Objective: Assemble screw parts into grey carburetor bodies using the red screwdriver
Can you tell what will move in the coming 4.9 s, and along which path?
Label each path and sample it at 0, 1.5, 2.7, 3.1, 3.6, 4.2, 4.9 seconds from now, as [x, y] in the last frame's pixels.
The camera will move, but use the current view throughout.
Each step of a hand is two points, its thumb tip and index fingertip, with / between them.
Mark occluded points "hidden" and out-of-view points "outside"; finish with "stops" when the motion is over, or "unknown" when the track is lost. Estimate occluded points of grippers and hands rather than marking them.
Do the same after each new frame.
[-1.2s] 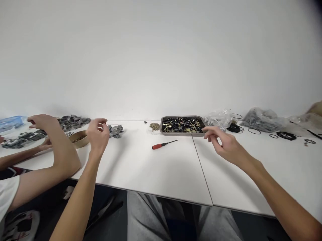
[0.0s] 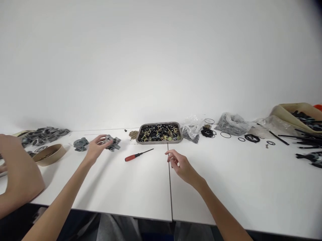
grey carburetor body: [112, 143] [153, 175] stops
left hand: [113, 141]/[108, 137] [135, 156]/[136, 160] [136, 158]/[139, 162] [136, 158]/[139, 162] [136, 153]/[141, 156] [142, 150]/[142, 146] [141, 148]/[140, 148]
right hand: [170, 159]/[165, 156] [171, 122]/[172, 123] [167, 132]/[169, 130] [166, 131]/[168, 130] [161, 129]/[161, 128] [140, 146]/[141, 141] [174, 136]/[176, 135]

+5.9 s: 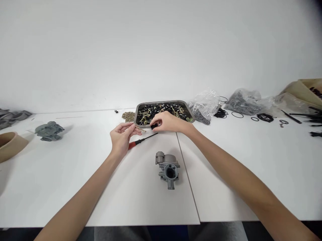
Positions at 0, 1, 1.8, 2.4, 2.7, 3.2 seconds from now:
brass shaft with black lever: [154, 126] [144, 134] [148, 169] [151, 168] [162, 171] [161, 174]
left hand: [136, 125]/[133, 125] [148, 137]/[149, 128] [147, 167]/[142, 166] [148, 165]/[142, 165] [159, 175]/[155, 172] [158, 177]/[157, 173]
right hand: [154, 130]/[150, 127] [145, 134]/[141, 124] [163, 151]/[156, 155] [166, 147]/[156, 156] [168, 145]/[159, 155] [166, 146]/[156, 157]

